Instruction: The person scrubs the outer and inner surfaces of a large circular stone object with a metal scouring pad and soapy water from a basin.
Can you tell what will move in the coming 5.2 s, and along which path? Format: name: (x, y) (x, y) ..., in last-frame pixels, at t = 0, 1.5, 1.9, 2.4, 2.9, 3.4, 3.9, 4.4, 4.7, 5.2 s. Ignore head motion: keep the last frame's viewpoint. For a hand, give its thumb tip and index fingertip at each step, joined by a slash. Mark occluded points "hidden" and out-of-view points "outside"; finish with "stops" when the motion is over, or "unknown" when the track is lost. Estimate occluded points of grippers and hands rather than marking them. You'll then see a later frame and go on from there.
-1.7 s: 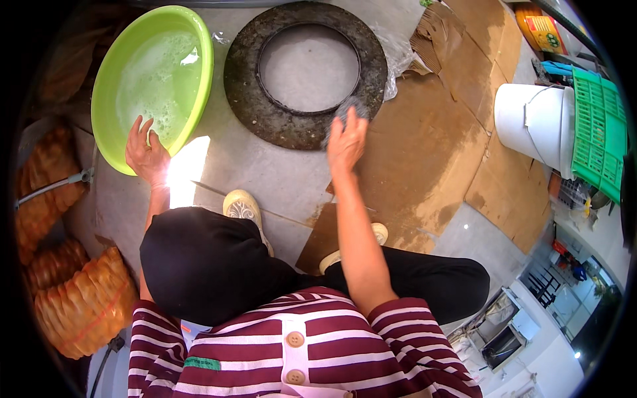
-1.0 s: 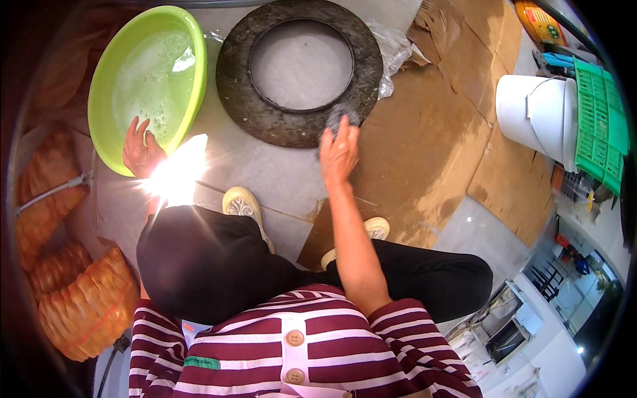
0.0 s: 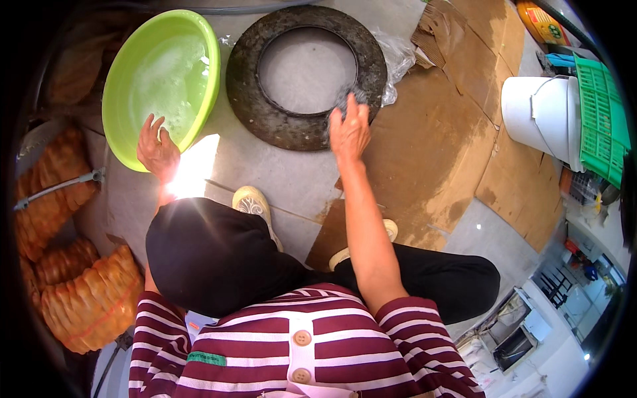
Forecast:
metal scouring pad: (347, 104) (178, 79) (287, 62) (351, 103) (363, 97) (381, 92) (359, 104) (282, 120) (243, 147) (256, 120)
large dark stone ring: (307, 77) (307, 77) (307, 77) (307, 77) (307, 77) (307, 77) (307, 77) (307, 77) (305, 79) (337, 87)
left hand: (160, 130)/(161, 118) (165, 133)/(151, 117) (165, 130)/(153, 114) (308, 137)/(307, 108) (308, 140)/(304, 111) (309, 142)/(305, 111) (307, 143)/(306, 112) (293, 133)/(284, 99) (248, 145)/(236, 127) (260, 125)/(246, 109)
right hand: (336, 110)/(351, 95) (189, 80)/(190, 77) (284, 66)/(285, 57) (349, 117)/(360, 99) (354, 113)/(367, 100) (373, 101)/(386, 89) (354, 113)/(367, 103) (296, 130)/(297, 112) (300, 131)/(309, 118) (334, 138)/(350, 135)

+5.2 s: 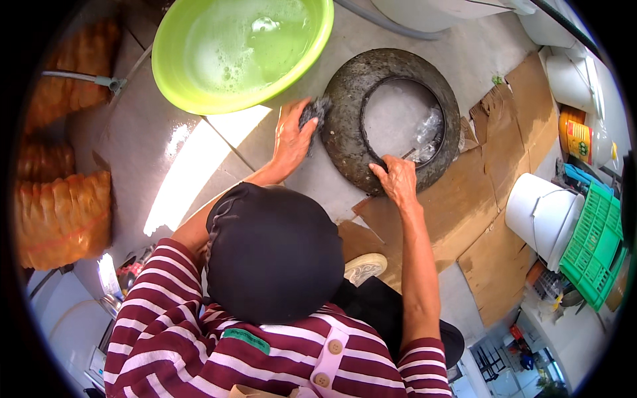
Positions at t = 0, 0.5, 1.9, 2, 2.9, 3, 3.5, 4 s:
metal scouring pad: (315, 114) (342, 77) (334, 122) (339, 100) (339, 72) (342, 81) (291, 108) (250, 59)
left hand: (316, 122)/(309, 100) (349, 95)/(355, 76) (340, 128)/(341, 109) (341, 109)/(341, 92) (343, 83)/(341, 73) (344, 89)/(342, 80) (293, 87)/(306, 79) (255, 45)/(257, 42)

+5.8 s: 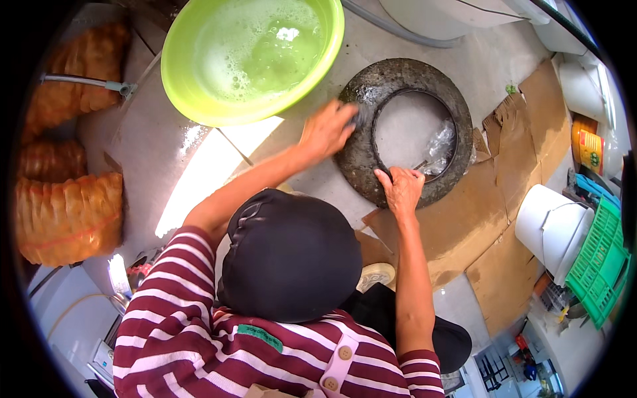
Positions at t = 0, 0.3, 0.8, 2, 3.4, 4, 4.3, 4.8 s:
metal scouring pad: (352, 117) (354, 96) (350, 112) (352, 95) (348, 93) (342, 73) (348, 92) (352, 75)
left hand: (353, 114)/(356, 100) (353, 108)/(355, 94) (351, 123)/(351, 109) (352, 106)/(349, 96) (351, 104)/(361, 94) (354, 94)/(353, 80) (351, 107)/(350, 94) (354, 93)/(351, 80)

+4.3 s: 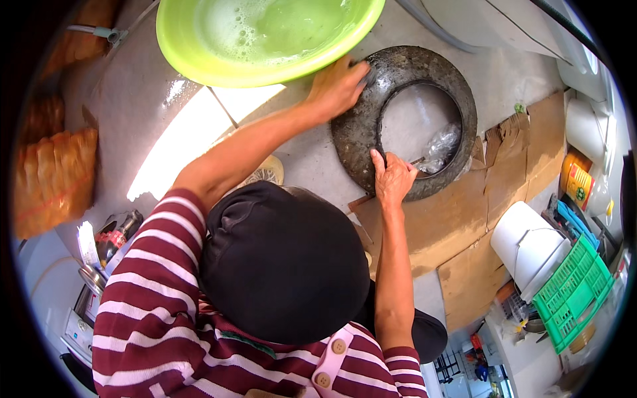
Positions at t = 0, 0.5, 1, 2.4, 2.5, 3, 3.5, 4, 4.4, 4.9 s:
metal scouring pad: (361, 72) (370, 55) (349, 95) (348, 102) (350, 95) (363, 58) (343, 77) (346, 97) (347, 95) (361, 61)
left hand: (360, 88)/(363, 74) (367, 74)/(367, 60) (351, 99)/(353, 84) (349, 105)/(349, 87) (352, 100)/(351, 82) (362, 74)/(360, 57) (349, 84)/(343, 69) (349, 98)/(350, 82) (351, 96)/(350, 83) (358, 80)/(362, 65)

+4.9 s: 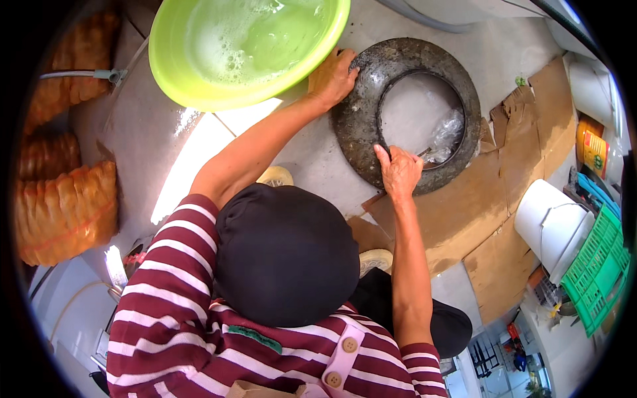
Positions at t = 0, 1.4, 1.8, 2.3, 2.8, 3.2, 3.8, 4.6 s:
metal scouring pad: (352, 64) (346, 101) (352, 87) (357, 60) (360, 68) (365, 69) (363, 100) (374, 112)
left hand: (353, 83)/(354, 67) (355, 97)/(353, 84) (359, 89)/(352, 76) (361, 71)/(354, 60) (362, 77)/(355, 64) (368, 83)/(362, 70) (369, 108)/(367, 96) (378, 120)/(376, 107)

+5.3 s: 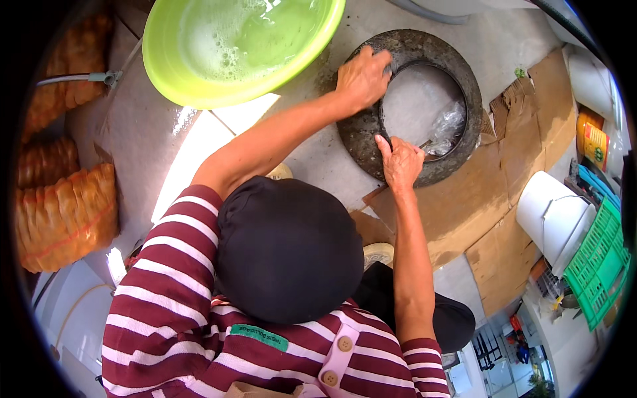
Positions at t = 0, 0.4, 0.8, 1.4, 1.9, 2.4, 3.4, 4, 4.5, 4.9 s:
metal scouring pad: (383, 66) (384, 64) (376, 60) (362, 107) (352, 108) (345, 77) (347, 89) (360, 57) (350, 69) (342, 76)
left hand: (387, 82)/(385, 70) (387, 78)/(387, 66) (376, 76)/(377, 63) (365, 109)/(369, 97) (352, 112)/(353, 99) (347, 89)/(346, 76) (348, 98)/(345, 83) (358, 68)/(354, 56) (352, 73)/(347, 63) (349, 75)/(345, 65)
right hand: (379, 139)/(393, 154) (379, 138)/(393, 153) (378, 138)/(392, 153) (379, 138)/(392, 153) (380, 139)/(393, 154) (380, 137)/(393, 153) (377, 123)/(388, 139) (364, 125)/(374, 142) stops

